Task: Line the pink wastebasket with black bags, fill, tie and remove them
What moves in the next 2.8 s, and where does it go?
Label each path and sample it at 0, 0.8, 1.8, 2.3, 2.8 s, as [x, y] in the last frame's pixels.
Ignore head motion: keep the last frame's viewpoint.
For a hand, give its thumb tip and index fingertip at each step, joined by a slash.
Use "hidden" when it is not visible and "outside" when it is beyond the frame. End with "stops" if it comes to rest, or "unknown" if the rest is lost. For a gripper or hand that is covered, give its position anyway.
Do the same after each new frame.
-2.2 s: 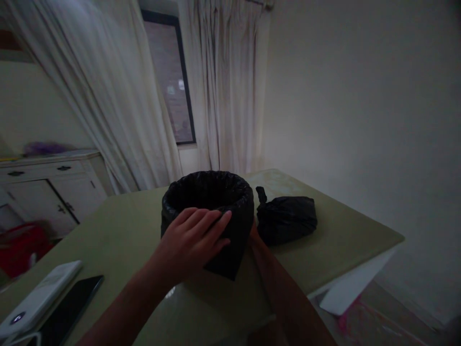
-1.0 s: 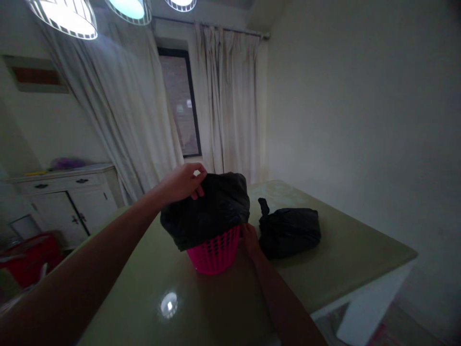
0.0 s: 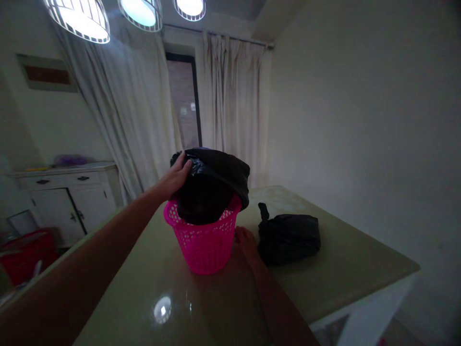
open black bag liner: [210, 185] [131, 187] [101, 231] stops
black bag filled with trash: [288, 238] [288, 238] [278, 230] [230, 152] [186, 197]
left hand: [190, 159]/[182, 146] [133, 218]/[118, 206] [125, 244]/[114, 232] [155, 247]/[154, 238] [149, 214]/[153, 205]
right hand: [237, 226]/[234, 234] [255, 222]/[253, 221] [290, 214]/[290, 206] [260, 120]/[252, 120] [208, 173]/[211, 166]

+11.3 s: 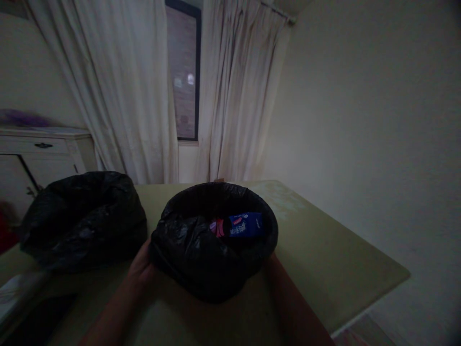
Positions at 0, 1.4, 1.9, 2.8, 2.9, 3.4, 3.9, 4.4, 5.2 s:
black bag filled with trash: [213, 240] [218, 236] [237, 234] [256, 249] [251, 247] [245, 232] [247, 244] [244, 233] [220, 316]
pink wastebasket: hidden [218, 294] [226, 299] [230, 326] stops
left hand: [166, 230]/[171, 220] [195, 262]/[185, 245] [206, 269]/[214, 249] [215, 270]/[208, 295] [212, 269]/[205, 295] [218, 244]/[208, 265] [223, 255]/[215, 272] [191, 223]/[195, 221] unknown

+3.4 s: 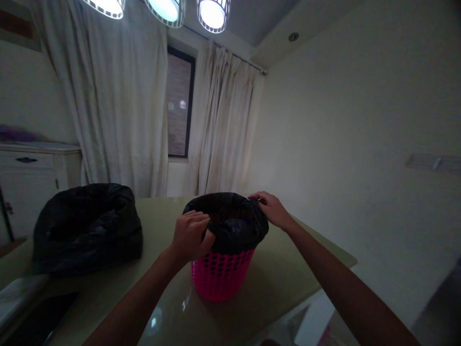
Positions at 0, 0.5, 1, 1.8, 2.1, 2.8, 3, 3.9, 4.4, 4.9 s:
black bag filled with trash: [229, 222] [230, 226] [227, 212] [215, 243] [216, 217] [217, 215] [222, 215] [231, 212] [230, 219] [213, 222]
left hand: [211, 226]/[204, 240] [214, 233]/[209, 244] [194, 210]/[197, 208] unknown
right hand: [254, 202]/[248, 200] [224, 184]/[217, 185] [251, 154]/[257, 153] [207, 244]/[186, 206] [202, 214]/[200, 218] [256, 200]/[252, 192] [258, 184]/[258, 180] [268, 164]/[269, 153] [238, 207]/[227, 194] [197, 203]/[197, 206]

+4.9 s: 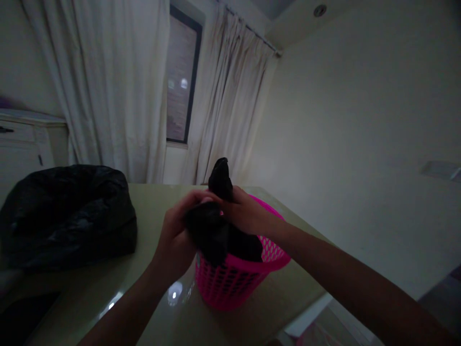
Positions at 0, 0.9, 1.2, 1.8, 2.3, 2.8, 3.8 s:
black bag filled with trash: [229, 231] [231, 237] [226, 235] [221, 237] [217, 237] [215, 231] [308, 163]
left hand: [205, 201]/[216, 199] [210, 211]/[225, 188] [206, 198]/[216, 191] [207, 196]/[216, 196] [205, 189]/[209, 203] [193, 187]/[187, 186] [234, 274]/[223, 275]
right hand: [207, 202]/[206, 206] [208, 199]/[213, 197] [213, 232]/[206, 222] [209, 230]/[207, 226] [215, 224]/[204, 230] [246, 234]/[231, 236] [331, 148]/[342, 144]

